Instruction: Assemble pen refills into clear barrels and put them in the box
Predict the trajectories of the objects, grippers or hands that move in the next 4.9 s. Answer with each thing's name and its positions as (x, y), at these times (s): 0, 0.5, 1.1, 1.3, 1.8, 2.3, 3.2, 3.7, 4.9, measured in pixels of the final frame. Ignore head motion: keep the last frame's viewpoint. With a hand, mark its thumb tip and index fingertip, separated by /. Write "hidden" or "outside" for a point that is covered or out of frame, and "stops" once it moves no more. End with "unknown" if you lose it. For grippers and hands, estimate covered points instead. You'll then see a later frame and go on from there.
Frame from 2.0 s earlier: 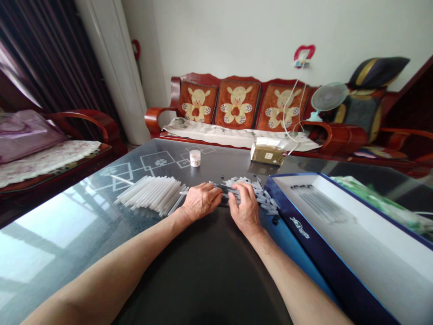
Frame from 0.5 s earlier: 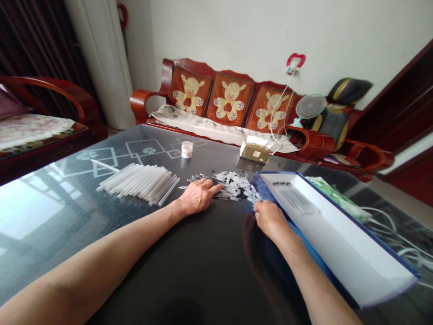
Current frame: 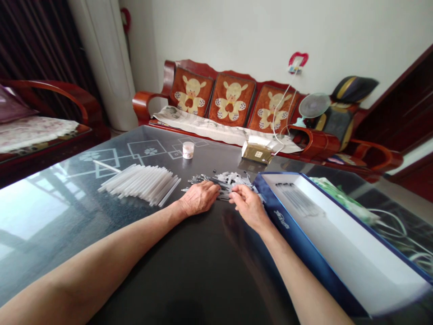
clear pen barrel: (202, 190) (203, 190) (204, 189) (205, 189) (206, 190) (206, 191) (207, 189) (207, 189) (215, 180)
left hand: (219, 193)/(218, 192) (218, 194)/(218, 193) (219, 195)/(221, 192) (219, 195)/(221, 191) (219, 196)/(220, 193) (219, 195)/(220, 193) (219, 198)/(221, 193) (220, 198)/(221, 194) (216, 182)/(209, 193)
right hand: (234, 195)/(231, 193) (225, 192)/(224, 190) (223, 193)/(222, 191) (224, 192)/(223, 191) (226, 193)/(223, 192) (223, 195)/(221, 191) (227, 190)/(223, 199) (226, 190)/(223, 197) (233, 187)/(227, 190)

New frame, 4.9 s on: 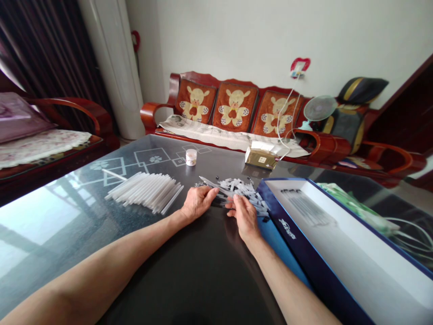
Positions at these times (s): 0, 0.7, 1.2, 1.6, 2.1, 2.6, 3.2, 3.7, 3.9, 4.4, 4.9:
clear pen barrel: (216, 187) (243, 179) (299, 204) (227, 195) (213, 209) (219, 204) (226, 208) (227, 208) (227, 210) (230, 210) (293, 187)
translucent pen cap: hidden hidden hidden hidden hidden (241, 204) (237, 207) (236, 207) (235, 209) (238, 213) hidden
left hand: (217, 189)/(211, 200) (221, 198)/(218, 204) (219, 199)/(217, 204) (225, 193)/(228, 196) (224, 189)/(224, 196) (228, 203)/(232, 200) (230, 212)/(228, 218) (227, 212)/(225, 220) (227, 213)/(223, 222) (227, 212)/(226, 214) (228, 213)/(238, 206)
right hand: (235, 194)/(229, 197) (252, 190)/(248, 187) (302, 212)/(299, 212) (233, 207)/(231, 208) (245, 212)/(240, 207) (242, 207)/(240, 203) (239, 208)/(240, 204) (237, 207)/(238, 204) (238, 208)/(237, 207) (233, 213)/(236, 211) (304, 202)/(301, 203)

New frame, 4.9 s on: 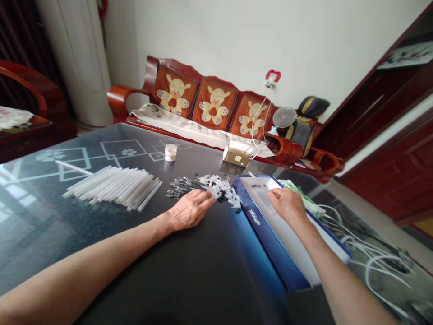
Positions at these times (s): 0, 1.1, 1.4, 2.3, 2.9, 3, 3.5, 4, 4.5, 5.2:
clear pen barrel: hidden hidden hidden hidden (167, 195) (169, 200) (172, 208) (189, 186) (189, 185) (194, 186)
left hand: (207, 207)/(216, 201) (203, 209)/(204, 208) (192, 194)/(192, 193) (159, 189)/(157, 187) (164, 183)/(169, 186) (167, 187)/(173, 190) (167, 205)/(175, 205) (190, 190)/(198, 186) (201, 186)/(202, 182) (206, 189)/(206, 185)
right hand: (268, 195)/(266, 197) (219, 195)/(220, 199) (220, 194)/(220, 199) (208, 202)/(205, 205) (207, 204)/(205, 206) (207, 204)/(205, 206) (207, 205)/(206, 207) (224, 192)/(220, 189) (232, 188)/(228, 185) (233, 184)/(229, 184)

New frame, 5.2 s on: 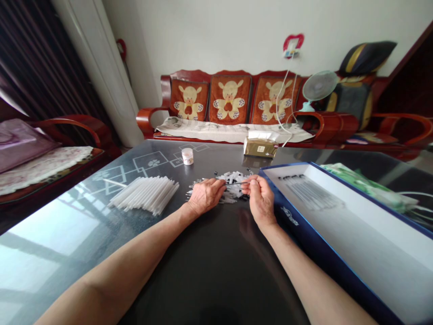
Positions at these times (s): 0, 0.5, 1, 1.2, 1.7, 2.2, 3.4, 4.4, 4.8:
left hand: (224, 187)/(224, 183) (218, 188)/(230, 176) (218, 188)/(228, 179) (221, 190)/(230, 181) (221, 193)/(232, 183) (225, 191)/(229, 183) (229, 194)/(225, 197) stops
right hand: (252, 179)/(248, 179) (248, 181)/(244, 180) (242, 197)/(238, 191) (241, 197)/(238, 192) (242, 195)/(238, 192) (242, 187)/(241, 182) (234, 188)/(236, 186) (249, 196)/(246, 196) (244, 197)/(239, 196)

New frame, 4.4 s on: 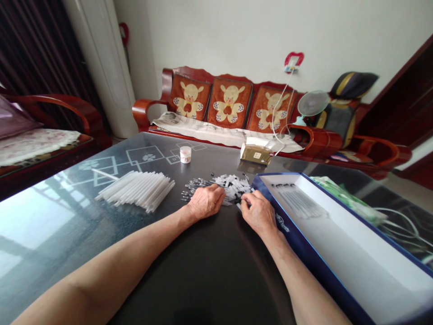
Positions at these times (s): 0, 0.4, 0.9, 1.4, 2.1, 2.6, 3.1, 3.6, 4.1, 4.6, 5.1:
clear pen barrel: (213, 192) (213, 193) (214, 195) (214, 194) (215, 193) (218, 193) (217, 194) (217, 192) (215, 183) (216, 187) (220, 193)
left hand: (225, 195)/(220, 197) (225, 196)/(221, 197) (226, 198)/(222, 199) (226, 198)/(222, 199) (227, 198)/(225, 196) (228, 199)/(225, 197) (228, 198)/(225, 196) (227, 197)/(228, 191) (221, 177)/(221, 180) (223, 187)/(226, 182) (227, 197)/(229, 193)
right hand: (245, 200)/(241, 200) (240, 201)/(235, 199) (240, 197)/(237, 197) (236, 195)/(232, 194) (234, 196)/(231, 195) (235, 192)/(234, 200) (236, 192)/(233, 200) (233, 193)/(231, 196) (216, 198)/(214, 207) (239, 205)/(238, 206) (242, 186)/(241, 183)

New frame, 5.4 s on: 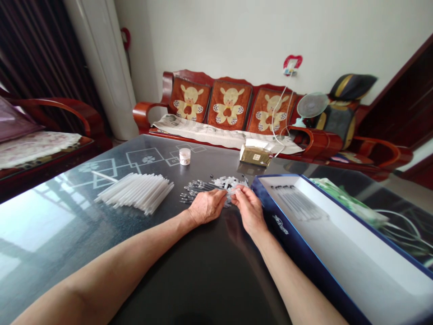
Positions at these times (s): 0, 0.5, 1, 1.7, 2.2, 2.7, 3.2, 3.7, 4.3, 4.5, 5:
clear pen barrel: (223, 193) (223, 196) (226, 196) (301, 198) hidden hidden hidden hidden hidden hidden hidden
clear pen barrel: hidden hidden hidden hidden hidden hidden hidden (157, 203) (170, 200) (167, 206) (165, 211)
left hand: (225, 198)/(227, 194) (225, 198)/(220, 204) (225, 199)/(220, 200) (221, 195)/(229, 182) (219, 194)/(227, 185) (218, 195)/(225, 186) (217, 195)/(221, 189) (172, 183)/(170, 185) (169, 195)/(175, 195) (166, 203)/(173, 207) (163, 213)/(167, 214)
right hand: (237, 189)/(237, 187) (234, 191)/(233, 191) (232, 194)/(232, 194) (307, 204)/(304, 208) (293, 207)/(296, 210) (240, 204)/(239, 206) (235, 207)/(232, 209) (236, 207)/(233, 210) (235, 207)/(232, 209) (235, 207)/(232, 209) (235, 206)/(230, 206)

